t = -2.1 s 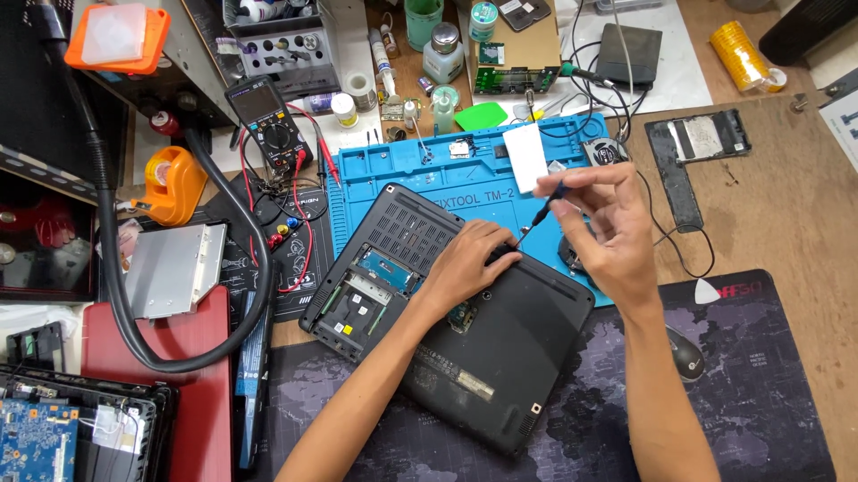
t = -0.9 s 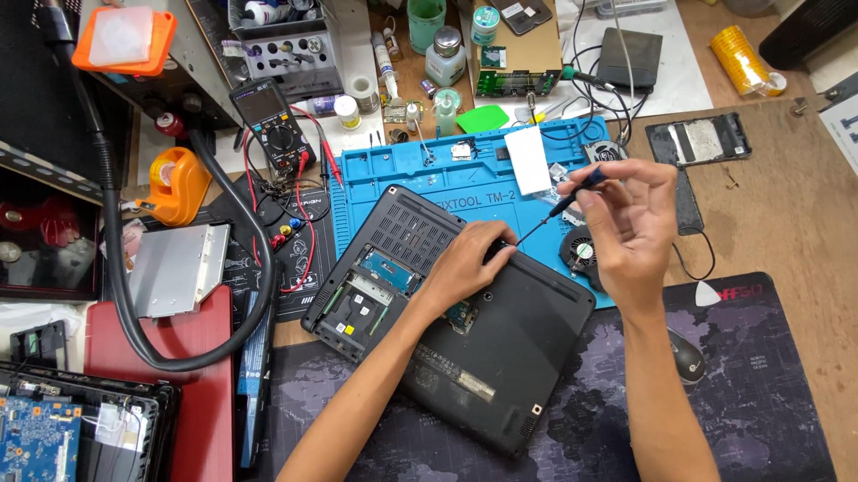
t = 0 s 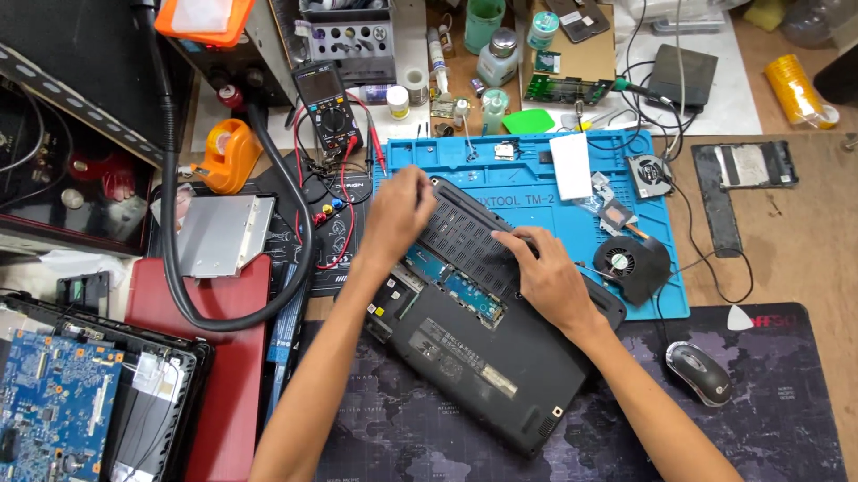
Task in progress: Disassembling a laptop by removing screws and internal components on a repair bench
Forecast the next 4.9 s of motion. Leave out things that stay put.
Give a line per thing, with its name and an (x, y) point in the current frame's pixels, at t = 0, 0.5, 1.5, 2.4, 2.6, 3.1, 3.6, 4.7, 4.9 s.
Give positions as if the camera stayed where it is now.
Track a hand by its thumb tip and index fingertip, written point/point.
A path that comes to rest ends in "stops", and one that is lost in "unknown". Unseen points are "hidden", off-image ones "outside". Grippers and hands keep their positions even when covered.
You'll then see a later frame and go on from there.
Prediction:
left hand: (427, 191)/(427, 192) (404, 178)/(403, 182) (387, 159)/(399, 153) (395, 150)/(394, 152) (394, 151)/(395, 154) (391, 172)/(390, 173) (388, 151)/(389, 155) (399, 167)/(394, 159) (404, 173)/(398, 163)

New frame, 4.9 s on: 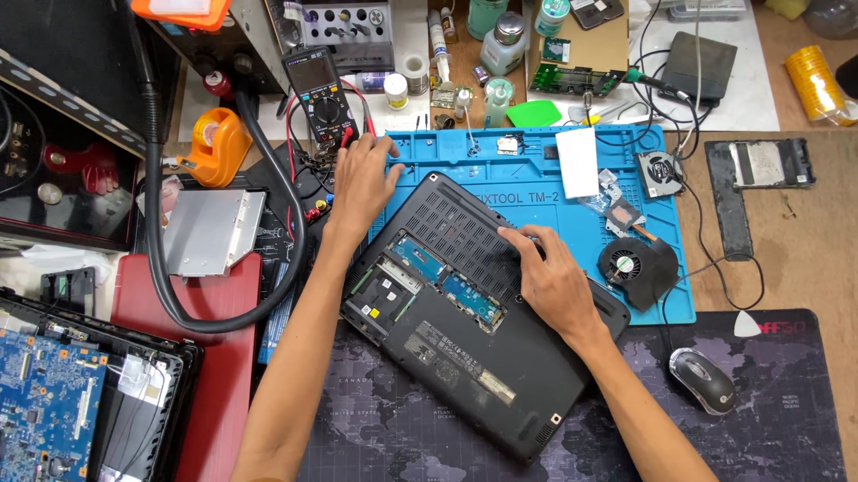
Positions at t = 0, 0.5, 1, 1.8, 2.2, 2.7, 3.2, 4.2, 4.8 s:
blue-handled precision screwdriver: (539, 245) (538, 245) (538, 245) (537, 245) (538, 245) (537, 245) (514, 233) (440, 166) (447, 166)
left hand: (401, 167)/(394, 156) (389, 175)/(390, 173) (400, 145)/(398, 143) (397, 141)/(400, 137) (382, 157)/(386, 159) (385, 162)/(385, 165) (386, 176)/(390, 169) (384, 178)/(382, 164) (394, 176)/(391, 164)
right hand: (528, 249)/(503, 233) (528, 249)/(503, 232) (527, 248)/(503, 232) (527, 249)/(503, 233) (527, 249)/(502, 233) (527, 248)/(502, 232) (522, 240)/(505, 217) (454, 164)/(466, 158) (465, 163)/(476, 158)

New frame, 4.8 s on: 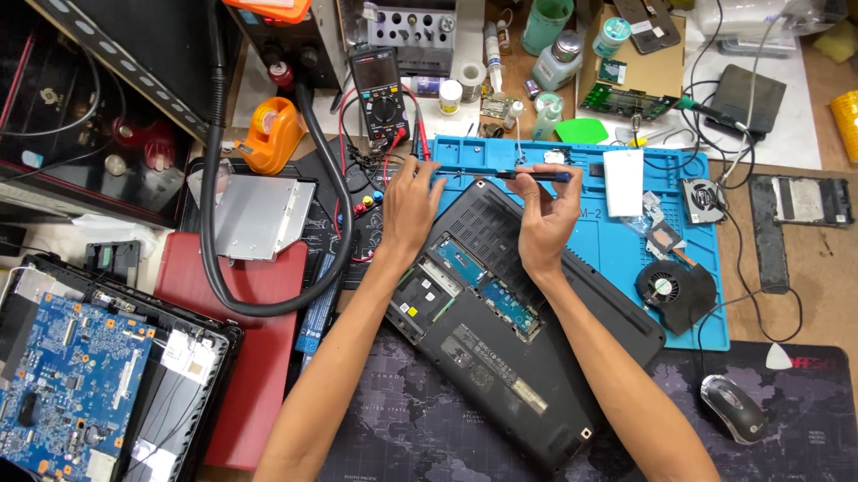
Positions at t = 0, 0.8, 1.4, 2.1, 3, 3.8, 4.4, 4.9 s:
blue-handled precision screwdriver: (507, 174) (541, 166) (537, 168) (519, 165) (506, 169) stops
left hand: (442, 179)/(440, 167) (444, 143)/(439, 149) (437, 145)/(437, 147) (430, 143)/(441, 143) (434, 150)/(445, 148) (447, 150)/(446, 150) (433, 145)/(443, 144) (438, 154)/(441, 154)
right hand: (526, 173)/(536, 169) (562, 167)/(571, 167) (558, 167)/(565, 167) (533, 171)/(540, 168) (519, 175)/(526, 173) (525, 175)/(535, 174) (528, 175)/(537, 173) (522, 174)/(529, 172)

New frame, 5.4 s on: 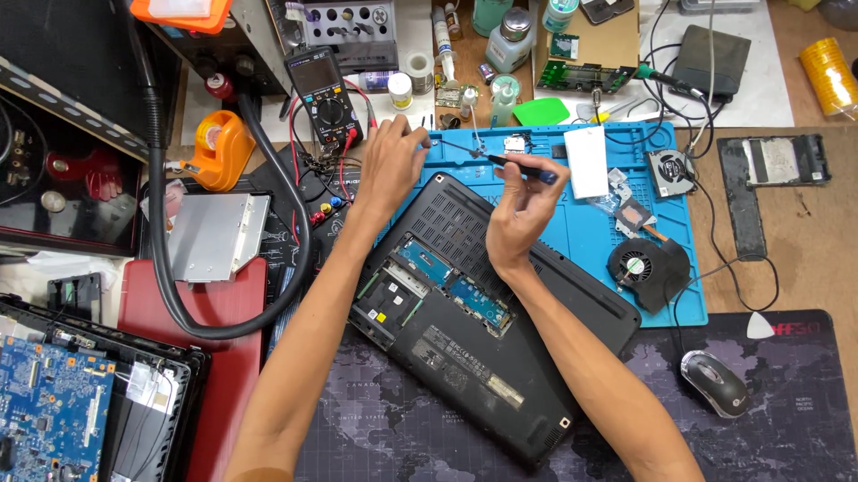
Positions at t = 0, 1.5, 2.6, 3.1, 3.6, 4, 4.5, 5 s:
blue-handled precision screwdriver: (497, 159) (485, 163) (477, 163) (476, 164) (473, 164) (473, 164) (484, 165) (605, 171)
left hand: (423, 152)/(425, 150) (412, 143)/(415, 142) (395, 159)/(408, 154) (407, 145)/(408, 149) (395, 148)/(397, 146) (392, 143)/(395, 143) (417, 189)/(425, 189) (428, 197)/(426, 190)
right hand: (515, 164)/(523, 161) (501, 165)/(505, 162) (494, 166)/(498, 161) (494, 165)/(498, 162) (494, 167)/(496, 164) (495, 166)/(497, 163) (502, 166)/(505, 161) (611, 165)/(680, 155)

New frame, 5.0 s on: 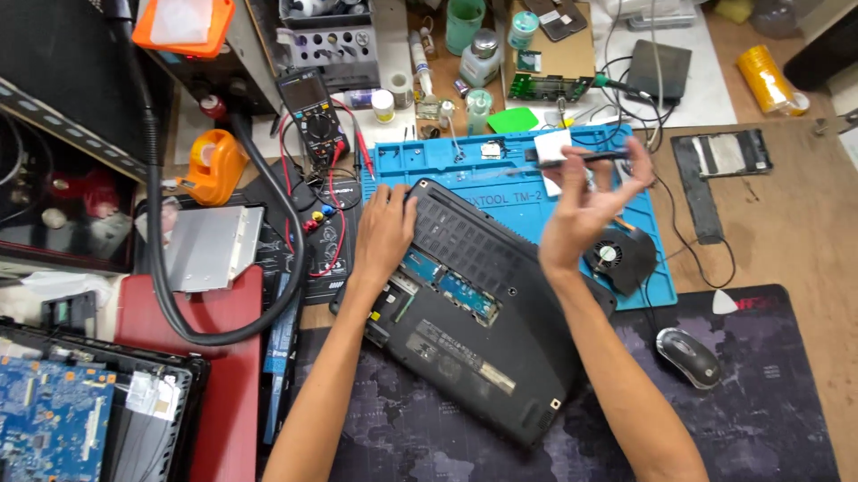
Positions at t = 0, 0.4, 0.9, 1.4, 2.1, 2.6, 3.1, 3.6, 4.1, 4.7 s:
blue-handled precision screwdriver: (570, 161) (583, 271) (584, 272) (597, 256) (558, 266) (554, 268) (550, 265) (555, 271) (550, 271) (541, 273)
left hand: (413, 198)/(411, 193) (419, 197)/(412, 188) (419, 197)/(411, 189) (418, 197)/(410, 189) (521, 300)/(521, 284) (517, 291)/(516, 289) (517, 289)/(514, 287) (514, 291)/(506, 281) stops
right hand: (574, 154)/(632, 142) (596, 238)/(616, 209) (604, 242)/(635, 215) (626, 242)/(674, 226) (537, 273)/(575, 254) (537, 271)/(568, 255) (548, 269)/(565, 255) (549, 276)/(572, 274) (535, 286)/(563, 267) (534, 279)/(544, 273)

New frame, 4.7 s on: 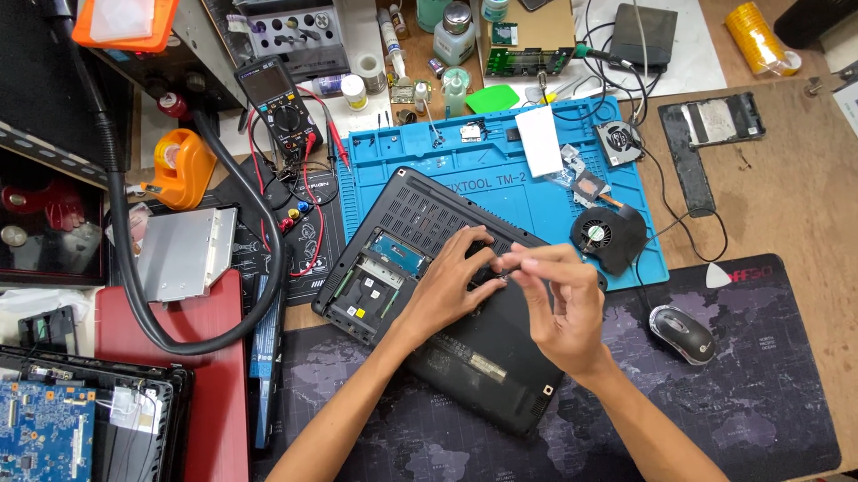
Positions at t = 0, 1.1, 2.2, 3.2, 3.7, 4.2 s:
blue-handled precision screwdriver: (519, 266) (526, 260) (536, 258) (535, 261) (557, 257) (542, 268)
left hand: (501, 282)/(492, 271) (501, 286)/(495, 273) (502, 289)/(498, 269) (502, 288)/(497, 271) (498, 275)/(495, 273) (424, 217)/(438, 210)
right hand: (513, 272)/(521, 267) (521, 269)/(541, 247) (555, 258)/(584, 232) (550, 259)/(573, 237) (575, 258)/(627, 227) (528, 227)/(529, 201)

